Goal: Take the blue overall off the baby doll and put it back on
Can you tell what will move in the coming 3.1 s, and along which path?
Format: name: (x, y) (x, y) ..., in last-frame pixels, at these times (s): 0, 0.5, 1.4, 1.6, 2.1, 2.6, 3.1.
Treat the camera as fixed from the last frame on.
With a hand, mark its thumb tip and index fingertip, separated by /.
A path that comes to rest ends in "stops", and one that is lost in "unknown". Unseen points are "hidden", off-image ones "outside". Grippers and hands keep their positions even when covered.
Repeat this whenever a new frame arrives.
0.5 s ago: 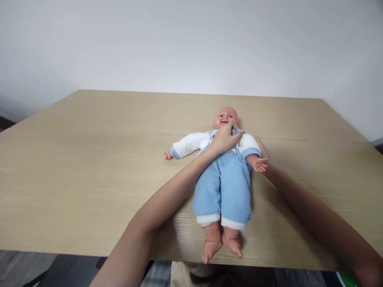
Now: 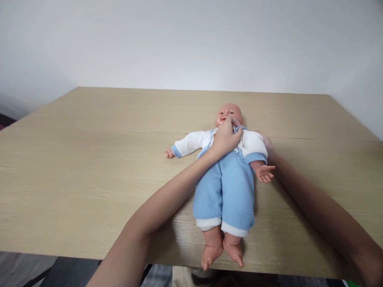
left hand: (240, 128)/(238, 126) (243, 133)/(244, 131) (244, 130)/(239, 126) (244, 128)/(237, 126) (259, 146)/(251, 145) (262, 149)/(259, 141) (257, 149)/(261, 138)

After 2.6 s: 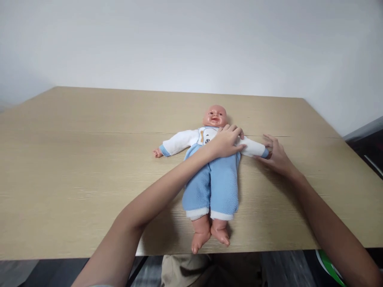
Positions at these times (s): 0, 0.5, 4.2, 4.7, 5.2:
baby doll in white top: (214, 159) (214, 160) (179, 145) (189, 145) (204, 146)
blue fleece overall: (213, 176) (213, 176) (173, 157) (184, 156) (203, 160)
left hand: (244, 146)/(242, 140) (239, 146)/(244, 136) (148, 179)/(147, 178) unknown
right hand: (253, 157)/(263, 135) (250, 158)/(262, 136) (205, 149)/(206, 147) (211, 146)/(210, 144) (240, 157)/(241, 155)

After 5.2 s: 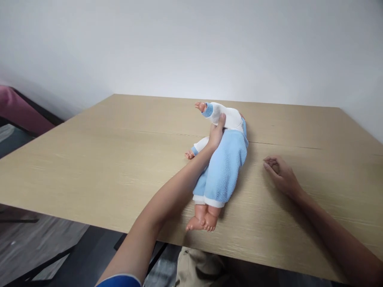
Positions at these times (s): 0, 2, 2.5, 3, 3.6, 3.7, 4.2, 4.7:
baby doll in white top: (228, 149) (261, 179) outside outside outside outside outside outside
blue fleece overall: (226, 162) (263, 197) outside outside outside outside outside outside
left hand: (225, 111)/(229, 112) (230, 156)/(228, 150) unknown

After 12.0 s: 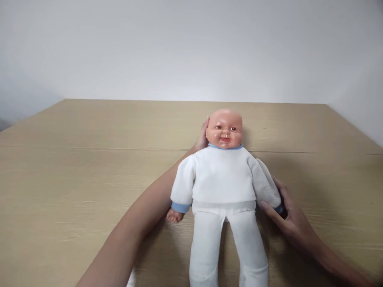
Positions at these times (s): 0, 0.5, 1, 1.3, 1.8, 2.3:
baby doll in white top: (225, 198) (224, 191) (224, 187) stops
right hand: (261, 201)/(265, 177) (263, 204)/(267, 180) (264, 205)/(266, 184) stops

